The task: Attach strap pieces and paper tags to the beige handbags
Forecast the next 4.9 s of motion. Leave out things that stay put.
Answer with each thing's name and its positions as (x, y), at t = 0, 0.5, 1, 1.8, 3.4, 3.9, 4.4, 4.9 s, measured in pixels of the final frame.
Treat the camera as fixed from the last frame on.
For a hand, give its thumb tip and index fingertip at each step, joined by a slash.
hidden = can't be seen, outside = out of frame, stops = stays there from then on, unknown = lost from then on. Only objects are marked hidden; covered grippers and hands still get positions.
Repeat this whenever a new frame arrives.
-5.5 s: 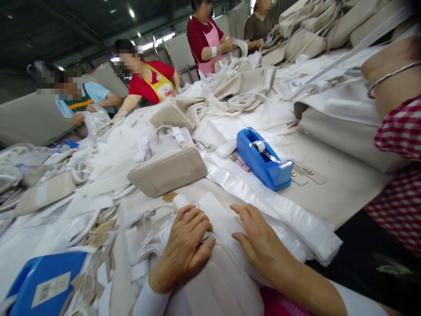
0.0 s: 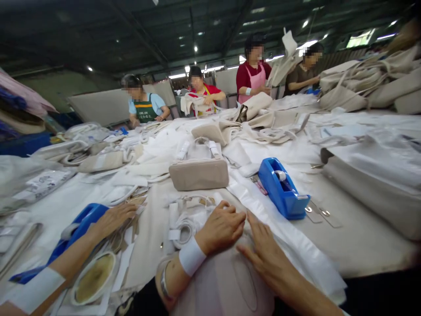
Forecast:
beige handbag with foam band and coiled straps: (217, 274) (203, 267) outside (143, 305) (177, 230) (167, 243) (155, 261) (136, 286)
white foam wrapping strip: hidden hidden hidden hidden hidden (159, 163) (150, 159) outside
left hand: (244, 223)/(242, 225) (231, 216)/(235, 214) (147, 193)/(157, 185) outside/(149, 307) unknown
right hand: (242, 235)/(248, 207) (100, 244)/(102, 204) (138, 249)/(123, 251) (135, 284)/(151, 284) (146, 273)/(162, 263) unknown

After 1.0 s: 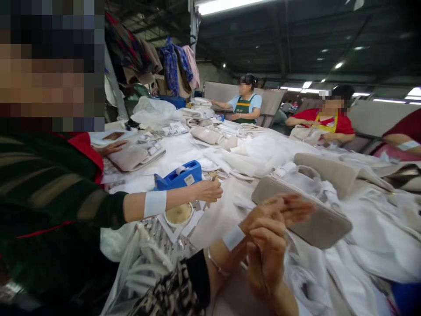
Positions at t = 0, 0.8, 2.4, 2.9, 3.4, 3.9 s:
beige handbag with foam band and coiled straps: (240, 294) (220, 281) (257, 242) (250, 248) (241, 255) (230, 265)
white foam wrapping strip: hidden hidden hidden (252, 162) (260, 157) (170, 277)
left hand: (271, 194)/(279, 192) outside/(210, 280) unknown
right hand: (258, 243)/(254, 235) (211, 250)/(219, 264) (205, 242)/(219, 249) unknown

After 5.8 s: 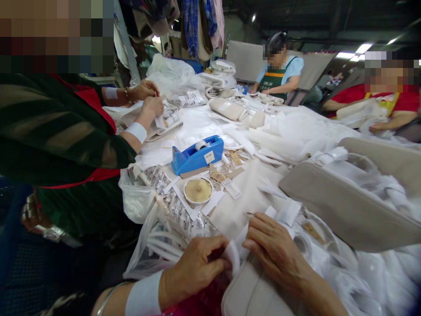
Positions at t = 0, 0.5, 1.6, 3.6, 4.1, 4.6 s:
beige handbag with foam band and coiled straps: (270, 285) (271, 286) (283, 278) outside (302, 262) (304, 138)
left hand: (225, 267)/(227, 268) (238, 256)/(247, 263) (257, 264)/(253, 231) (272, 268)/(265, 240) (260, 233)/(252, 200) (279, 121)/(261, 125)
right hand: (246, 241)/(253, 253) (246, 236)/(249, 246) (335, 213)/(319, 208) outside (408, 283)/(371, 258) (354, 139)/(342, 138)

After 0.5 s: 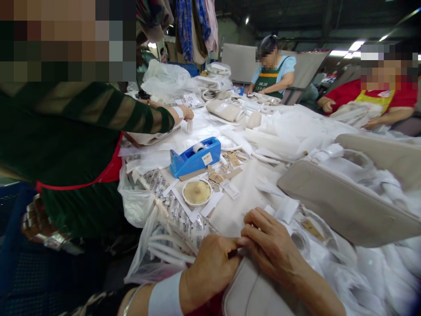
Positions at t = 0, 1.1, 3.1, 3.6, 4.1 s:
beige handbag with foam band and coiled straps: (270, 285) (282, 277) outside (298, 259) (297, 137)
left hand: (237, 257)/(247, 264) (256, 263)/(252, 231) (270, 267)/(263, 239) (256, 232)/(248, 200) (271, 121)/(255, 126)
right hand: (243, 236)/(247, 246) (326, 210)/(311, 205) outside (401, 276)/(366, 252) (345, 136)/(334, 136)

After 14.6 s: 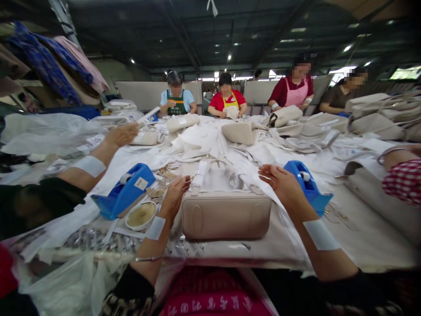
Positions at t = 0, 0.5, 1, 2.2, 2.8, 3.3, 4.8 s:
beige handbag with wrapped handles: (226, 211) (227, 212) (224, 214) (227, 213) (224, 216) (222, 219) (222, 212)
left hand: (188, 177)/(191, 178) (184, 188)/(192, 182) (198, 206)/(193, 186) (197, 204)/(192, 198) (196, 205)/(192, 200) (192, 214)/(191, 205) (198, 208)/(191, 195)
right hand: (271, 166)/(266, 168) (258, 181)/(255, 179) (213, 190)/(204, 193) (232, 191)/(222, 193) (223, 193)/(220, 194) (212, 208)/(206, 197) unknown

